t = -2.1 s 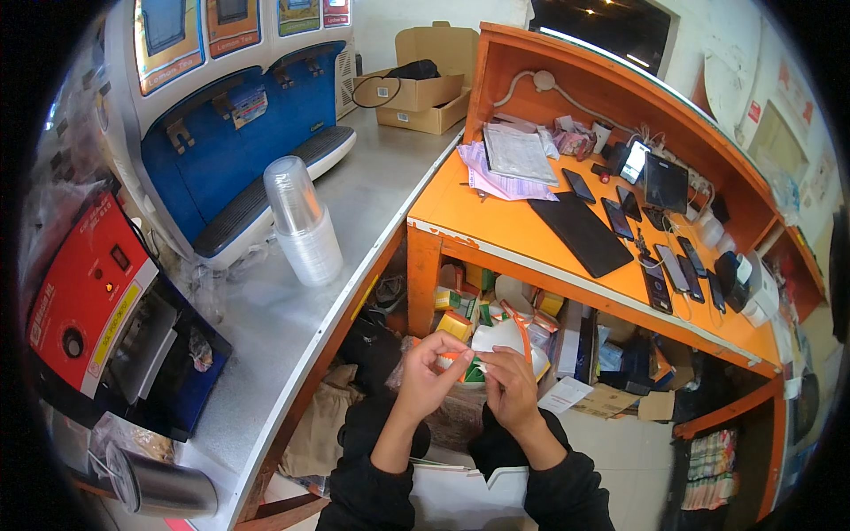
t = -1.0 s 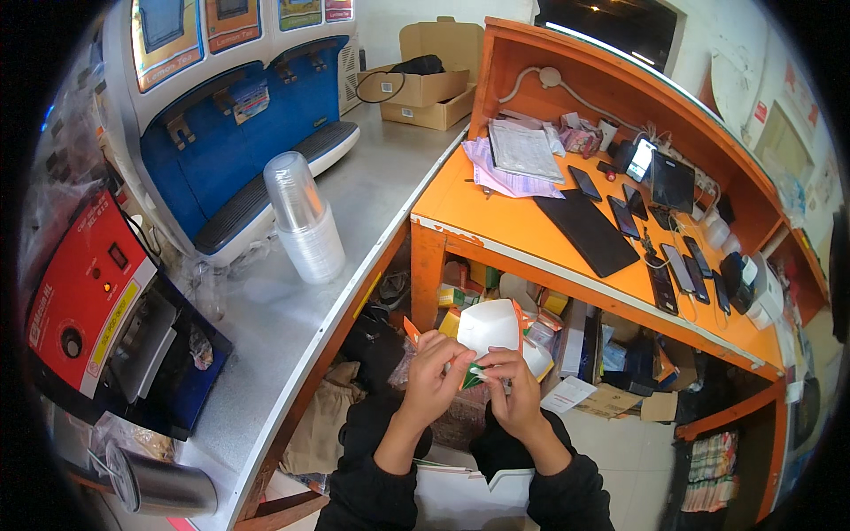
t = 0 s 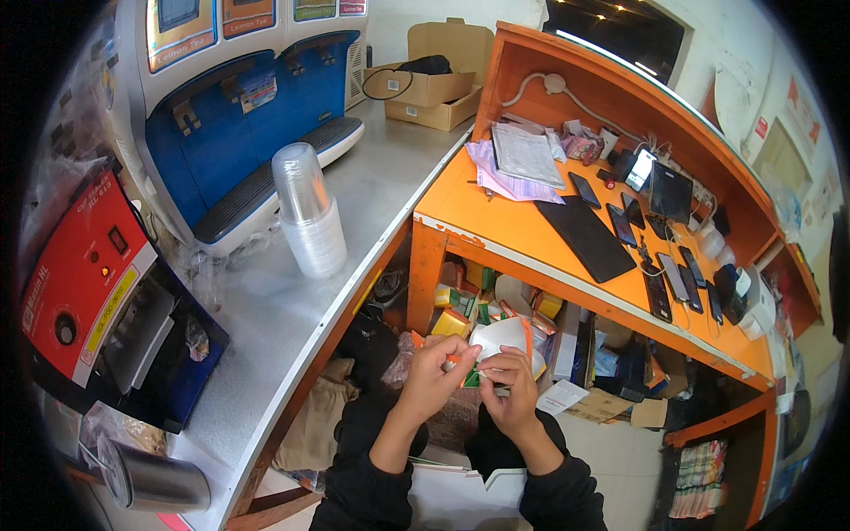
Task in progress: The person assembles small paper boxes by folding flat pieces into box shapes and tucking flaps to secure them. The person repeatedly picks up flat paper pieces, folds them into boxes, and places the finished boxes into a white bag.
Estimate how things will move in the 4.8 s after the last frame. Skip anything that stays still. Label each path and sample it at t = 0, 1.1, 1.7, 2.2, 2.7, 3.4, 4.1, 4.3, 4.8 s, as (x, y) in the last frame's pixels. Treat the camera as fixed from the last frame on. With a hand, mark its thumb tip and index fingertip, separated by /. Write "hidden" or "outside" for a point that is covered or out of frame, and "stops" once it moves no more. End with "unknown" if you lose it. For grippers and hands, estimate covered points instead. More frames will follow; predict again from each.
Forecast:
orange, green and white paper box: (489, 350) (488, 345) (473, 382) (459, 388) (464, 394) (454, 369) (442, 361) (441, 360) (453, 354)
left hand: (477, 352)/(470, 358) (486, 364)/(472, 368) (478, 370)/(473, 376) (447, 352)/(435, 366) (465, 350)/(469, 334) (467, 348)/(458, 343) (461, 344)/(454, 339) (463, 345)/(456, 340) (486, 357)/(484, 347)
right hand: (480, 376)/(490, 371) (478, 386)/(491, 381) (475, 384)/(476, 383) (460, 385)/(462, 382) (487, 351)/(494, 326) (498, 355)/(496, 353) (496, 356)/(493, 357) (498, 357)/(497, 357) (500, 354)/(505, 352)

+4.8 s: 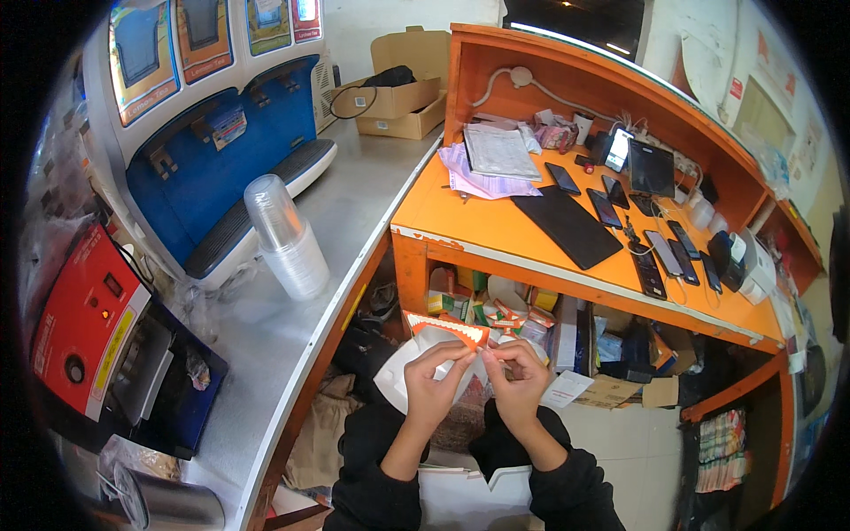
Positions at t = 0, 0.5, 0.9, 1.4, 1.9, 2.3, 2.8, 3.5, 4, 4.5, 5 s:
orange, green and white paper box: (438, 358) (463, 354) (497, 350) hidden hidden hidden hidden hidden hidden hidden hidden
orange, green and white paper box: (474, 500) (474, 500) (474, 500) (474, 500) (474, 500) (472, 506) (466, 519) (413, 525) (433, 514) (553, 427) (443, 344)
left hand: (471, 358)/(468, 349) (455, 346)/(454, 346) (462, 363)/(452, 355) (451, 342)/(450, 335) (422, 380)/(427, 371) (362, 444)/(367, 437) (396, 477)/(401, 471) (378, 506)/(377, 494) (388, 509)/(391, 496) (365, 519)/(354, 507) (418, 439)/(383, 366)
right hand: (485, 354)/(490, 351) (462, 362)/(481, 330) (511, 333)/(521, 333) (473, 380)/(471, 368) (410, 492)/(405, 465) (422, 507)/(411, 492) (424, 491)/(421, 459) (446, 517)/(442, 507) (511, 493)/(509, 486) (650, 416)/(650, 413) (445, 435)/(444, 431)

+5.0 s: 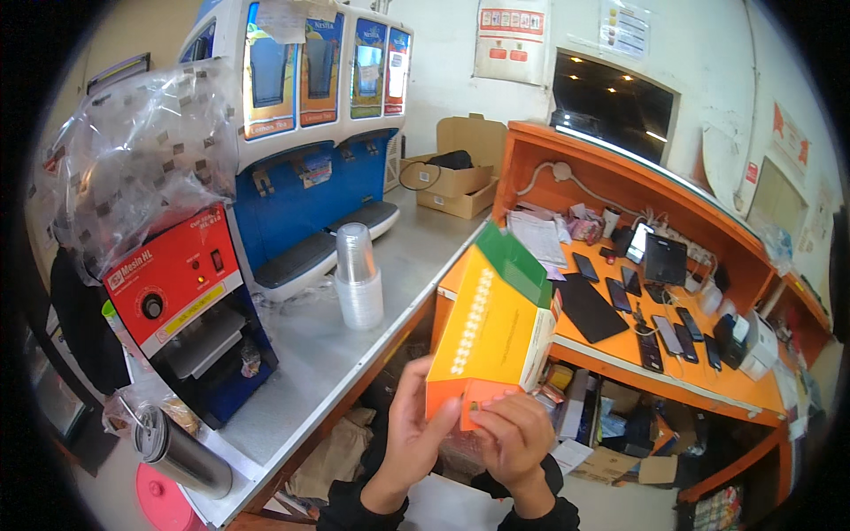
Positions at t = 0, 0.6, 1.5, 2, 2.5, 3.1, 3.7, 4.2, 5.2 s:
orange, green and white paper box: (491, 332) (503, 346) (509, 356) (479, 357) (456, 361) (463, 296) (425, 334) (413, 353) (447, 331)
left hand: (460, 403)/(443, 359) (512, 368)/(514, 350) (451, 354)/(453, 347) (465, 350)/(452, 323) (468, 363)/(460, 361) (489, 384)/(479, 380) (477, 375)/(467, 332) (446, 362)/(440, 339) (459, 362)/(442, 336)
right hand: (471, 422)/(474, 411) (524, 361)/(535, 363) (563, 345)/(579, 323) (498, 372)/(506, 362) (477, 380)/(484, 374) (524, 374)/(533, 347) (502, 375)/(500, 363) (505, 371)/(514, 365) (497, 376)/(504, 351)

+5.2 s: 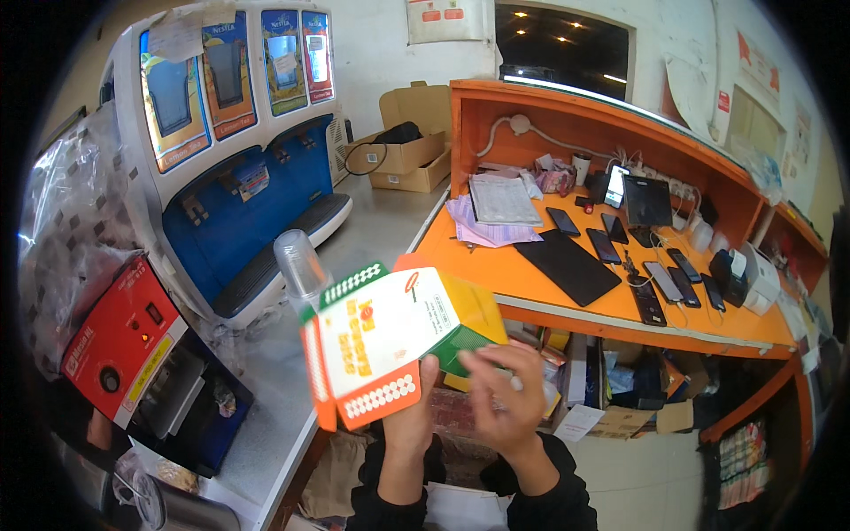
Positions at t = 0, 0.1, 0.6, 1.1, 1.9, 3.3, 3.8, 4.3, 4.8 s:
orange, green and white paper box: (398, 340) (428, 320) (440, 305) (417, 304) (467, 326) (431, 379) (439, 410) (449, 384) (448, 381)
left hand: (429, 364)/(406, 335) (420, 364)/(405, 332) (402, 346)/(410, 322) (398, 343)/(396, 317) (436, 372)/(417, 330) (457, 391)/(450, 387) (413, 363)/(404, 385) (443, 354)/(441, 339) (458, 356)/(447, 355)
right hand: (475, 375)/(477, 347) (519, 354)/(531, 322) (532, 343)/(534, 331) (493, 381)/(509, 375) (550, 339)/(552, 323) (464, 410)/(469, 398) (450, 400)/(450, 395) (474, 378)/(473, 356) (496, 365)/(499, 363)

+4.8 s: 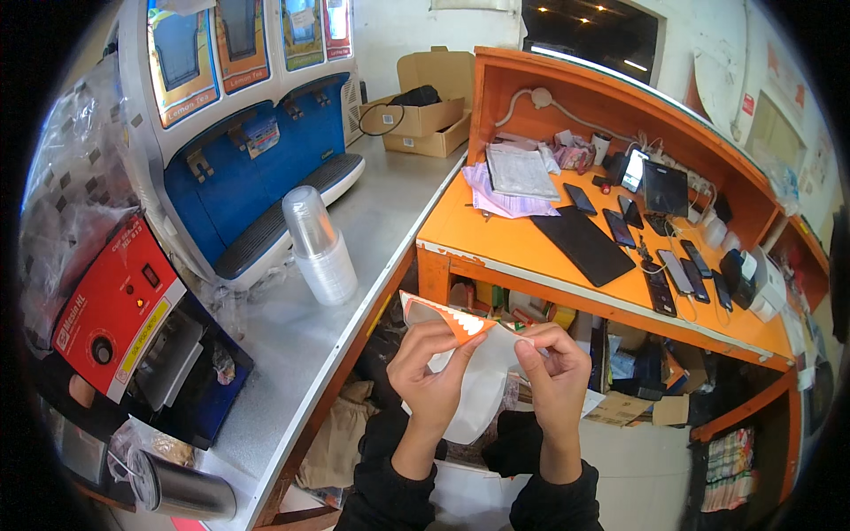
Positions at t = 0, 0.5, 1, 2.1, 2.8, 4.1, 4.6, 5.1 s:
orange, green and white paper box: (465, 361) (460, 351) (469, 348) (527, 336) hidden hidden hidden hidden
orange, green and white paper box: (473, 498) (473, 498) (473, 498) (473, 498) (473, 498) (445, 403) (415, 398) (408, 392)
left hand: (476, 335)/(466, 333) (475, 332)/(471, 325) (490, 346)/(486, 333) (495, 424)/(492, 395) (428, 493)/(429, 466) (423, 465)/(403, 450) (446, 440)/(440, 431) (438, 436)/(431, 424)
right hand: (516, 347)/(519, 345) (515, 342)/(516, 337) (503, 341)/(511, 340) (551, 334)/(556, 336) (457, 504)/(446, 465) (482, 477)/(474, 471) (460, 441)/(466, 433) (441, 451)/(443, 426)

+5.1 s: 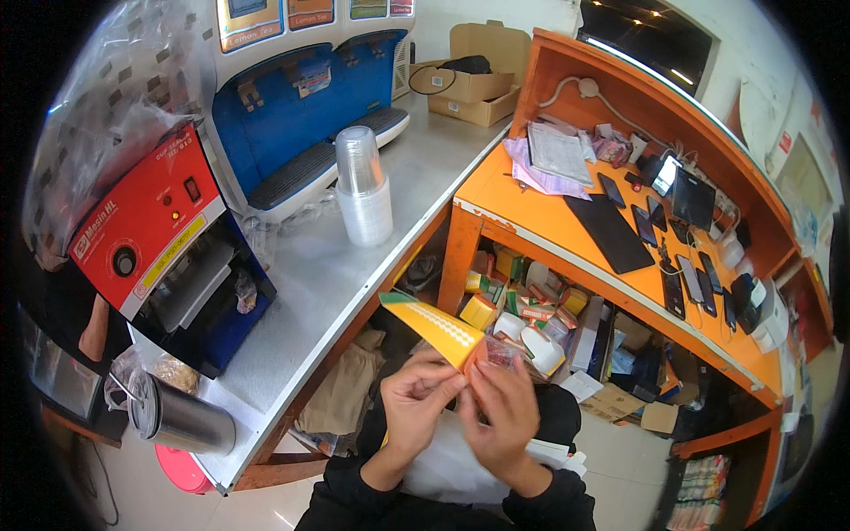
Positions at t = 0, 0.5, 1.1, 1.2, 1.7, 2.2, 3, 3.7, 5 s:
orange, green and white paper box: (438, 335) (514, 352) (462, 352) (463, 356) (481, 368) (485, 370) (463, 287) (411, 410) (431, 314)
left hand: (462, 381)/(458, 368) (437, 381)/(436, 374) (475, 349)/(464, 327) (476, 347)/(465, 337) (483, 392)/(482, 384) (488, 416)/(486, 403) (508, 411)/(501, 363) (459, 403)/(450, 378) (462, 352)/(449, 336)
right hand: (459, 399)/(468, 372) (554, 340)/(565, 311) (495, 384)/(499, 374) (495, 387)/(503, 381) (488, 400)/(499, 400) (489, 415)/(500, 388) (524, 375)/(532, 364) (502, 390)/(511, 386) (670, 306)/(681, 303)

